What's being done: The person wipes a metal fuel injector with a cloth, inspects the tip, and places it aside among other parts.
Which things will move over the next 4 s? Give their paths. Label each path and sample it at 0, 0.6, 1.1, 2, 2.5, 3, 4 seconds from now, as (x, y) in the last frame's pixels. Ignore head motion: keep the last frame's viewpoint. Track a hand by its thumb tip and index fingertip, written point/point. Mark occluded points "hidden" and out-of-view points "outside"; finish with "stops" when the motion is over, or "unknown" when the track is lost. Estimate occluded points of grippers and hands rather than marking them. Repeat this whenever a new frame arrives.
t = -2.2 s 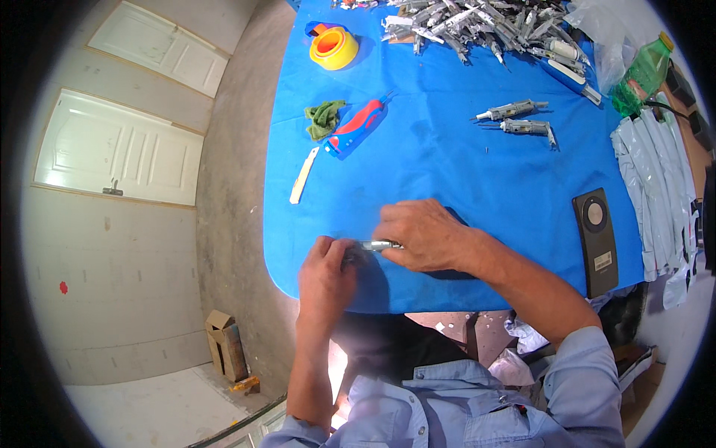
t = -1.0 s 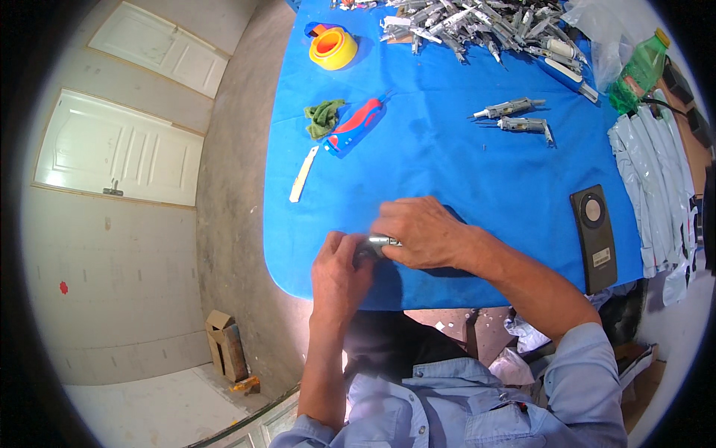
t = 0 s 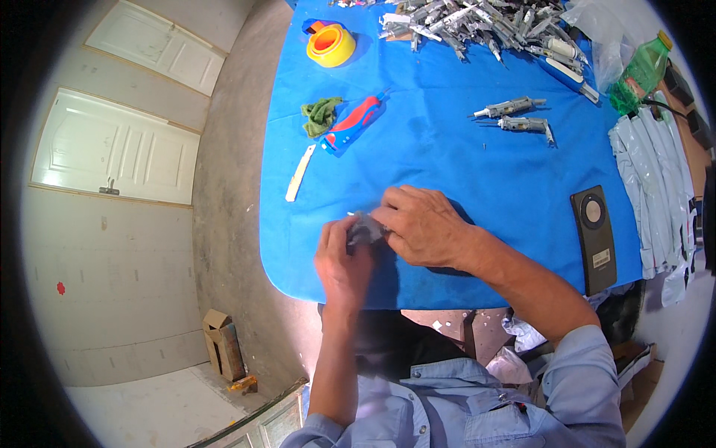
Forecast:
gray wiping cloth: (365, 231) (383, 235) (349, 229) (376, 233) (347, 220) (368, 224) (347, 223)
left hand: (356, 238)/(355, 219) (374, 240)/(373, 220) (348, 235)/(342, 220) (368, 239)/(367, 221) (347, 227)/(345, 212) (359, 231)/(359, 210) (342, 228)/(338, 214)
right hand: (390, 229)/(387, 225) (395, 227)/(390, 225) (393, 230)/(381, 210) (393, 226)/(390, 222) (391, 226)/(388, 219) (391, 228)/(382, 209) (393, 225)/(390, 220)

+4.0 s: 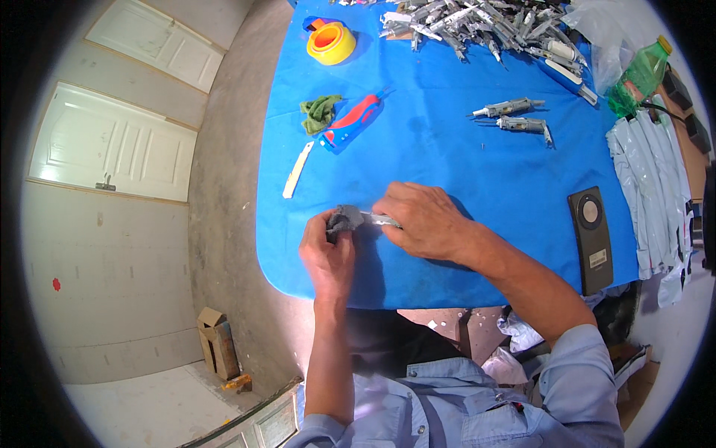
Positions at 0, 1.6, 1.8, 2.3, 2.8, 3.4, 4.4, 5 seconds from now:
silver metal fuel injector: (383, 220) (383, 203) (385, 214) (383, 346) (354, 352) (352, 345) (347, 352) (358, 356)
gray wiping cloth: (345, 221) (329, 221) (332, 219) (350, 326) (318, 331) (344, 356) (322, 341) (336, 348)
left hand: (340, 226)/(335, 212) (330, 228)/(317, 217) (328, 226)/(319, 215) (348, 331)/(342, 314) (319, 336)/(311, 324) (339, 357)/(330, 346) (320, 345)/(312, 335) (333, 353)/(325, 342)
right hand: (391, 223)/(388, 218) (399, 208)/(388, 197) (401, 225)/(396, 213) (377, 338)/(368, 314) (354, 353)/(344, 334) (355, 347)/(343, 330) (350, 362)/(339, 333) (355, 347)/(341, 335)

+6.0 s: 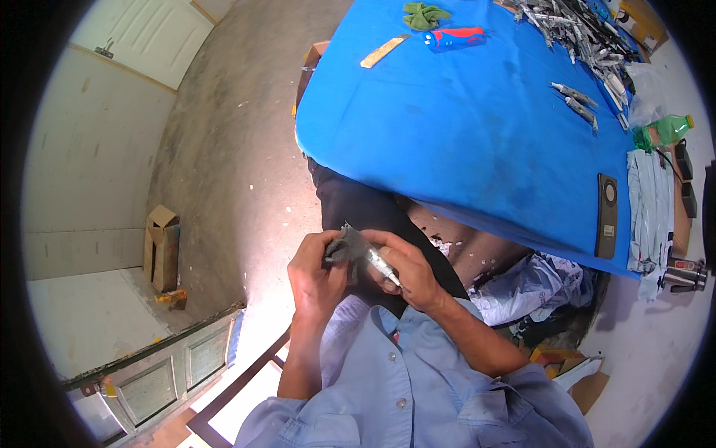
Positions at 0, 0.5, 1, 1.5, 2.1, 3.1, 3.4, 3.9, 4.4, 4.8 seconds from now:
silver metal fuel injector: (377, 261) (368, 245) (379, 247) (392, 256) (393, 252) (374, 265) (369, 256) (370, 260) stops
gray wiping cloth: (347, 246) (387, 270) (373, 266) (367, 247) (368, 245) (352, 243) (325, 234) (327, 229) (336, 237) (332, 246)
left hand: (338, 253)/(338, 236) (380, 277)/(381, 257) (369, 274)/(368, 252) (358, 251)/(357, 234) (361, 252)/(359, 235) (345, 251)/(341, 235) (322, 241)/(317, 225) (323, 235)/(317, 222) (333, 244)/(327, 229) (328, 249)/(322, 235)
right hand: (383, 250)/(361, 238) (383, 249)/(363, 234) (393, 241)/(369, 224) (390, 242)/(367, 229) (397, 237)/(369, 238) (365, 270)/(369, 247) (364, 269)/(369, 249) (362, 271)/(364, 246) stops

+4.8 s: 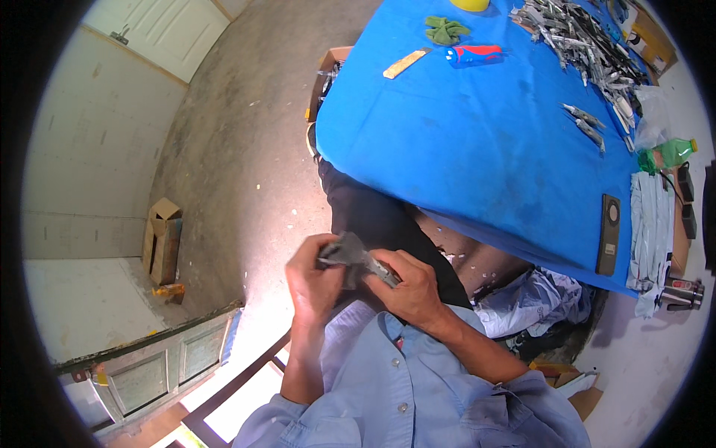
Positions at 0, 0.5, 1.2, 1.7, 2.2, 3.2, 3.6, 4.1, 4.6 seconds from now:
silver metal fuel injector: (378, 269) (374, 268) (400, 281) (497, 224) (532, 192) (535, 199) (532, 198) (521, 194) (531, 191)
gray wiping cloth: (343, 251) (323, 242) (374, 269) (336, 243) (348, 204) (417, 137) (404, 136) (399, 136) (396, 132)
left hand: (339, 254)/(334, 239) (324, 248)/(318, 236) (363, 273)/(362, 257) (335, 246)/(330, 235) (348, 208)/(344, 187) (424, 144)/(417, 121) (414, 141)/(405, 124) (406, 139)/(394, 126) (412, 132)/(399, 119)
right hand: (369, 277)/(373, 254) (371, 277)/(375, 260) (395, 282)/(396, 269) (484, 235)/(498, 218) (530, 195)/(536, 186) (532, 204)/(541, 196) (526, 199)/(534, 194) (521, 200)/(526, 194) (531, 192)/(537, 183)

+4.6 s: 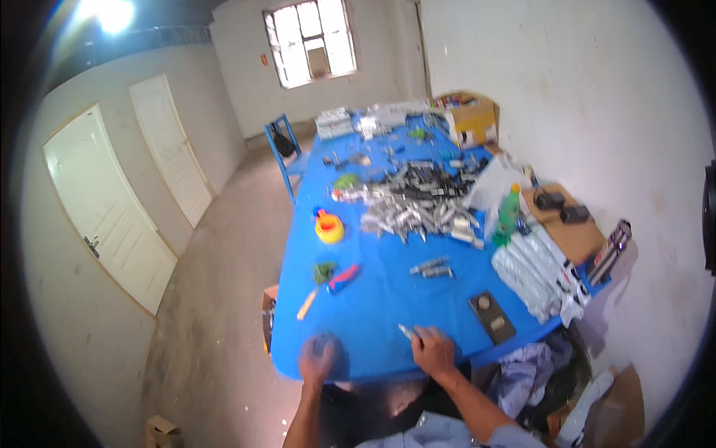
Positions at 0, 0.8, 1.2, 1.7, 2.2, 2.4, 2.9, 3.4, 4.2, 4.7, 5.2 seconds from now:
silver metal fuel injector: (413, 337) (409, 345) (394, 347) (400, 354) (399, 350) stops
gray wiping cloth: (320, 346) (371, 344) (408, 352) (392, 340) (378, 332) (409, 354) (387, 336) (401, 350) (373, 334) (404, 351) (372, 334)
left hand: (329, 343)/(319, 338) (370, 348)/(366, 336) (404, 362)/(405, 349) (386, 346)/(386, 335) (377, 339)/(375, 331) (402, 363)/(403, 351) (385, 343)/(382, 335) (397, 356)/(395, 348) (373, 338)/(370, 334) (398, 359)/(396, 351) (373, 336)/(369, 336)
right hand: (413, 338)/(415, 330) (415, 358)/(418, 353) (416, 366)/(420, 366) (411, 361)/(410, 356) (413, 359)/(413, 356) (415, 361)/(419, 361) (412, 360)/(412, 356) (414, 361)/(416, 360) (411, 358)/(410, 355) (415, 360)/(417, 361) (412, 357)/(411, 352)

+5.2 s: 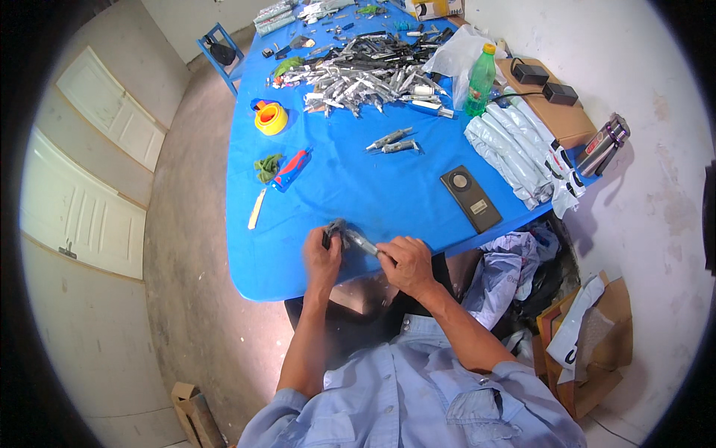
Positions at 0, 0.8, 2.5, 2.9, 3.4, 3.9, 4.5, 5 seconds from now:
silver metal fuel injector: (366, 244) (380, 264) (377, 252) (382, 262) (377, 254) (380, 260) (373, 253) (375, 261)
gray wiping cloth: (335, 231) (369, 245) (388, 264) (371, 236) (390, 269) (368, 238) (385, 265) (352, 239)
left hand: (336, 233)/(331, 233) (367, 253)/(364, 242) (378, 272)/(377, 260) (367, 244)/(365, 236) (382, 277)/(382, 265) (364, 243)/(361, 236) (375, 273)/(373, 261) (351, 247)/(347, 238)
right hand: (383, 253)/(381, 248) (388, 276)/(390, 280) stops

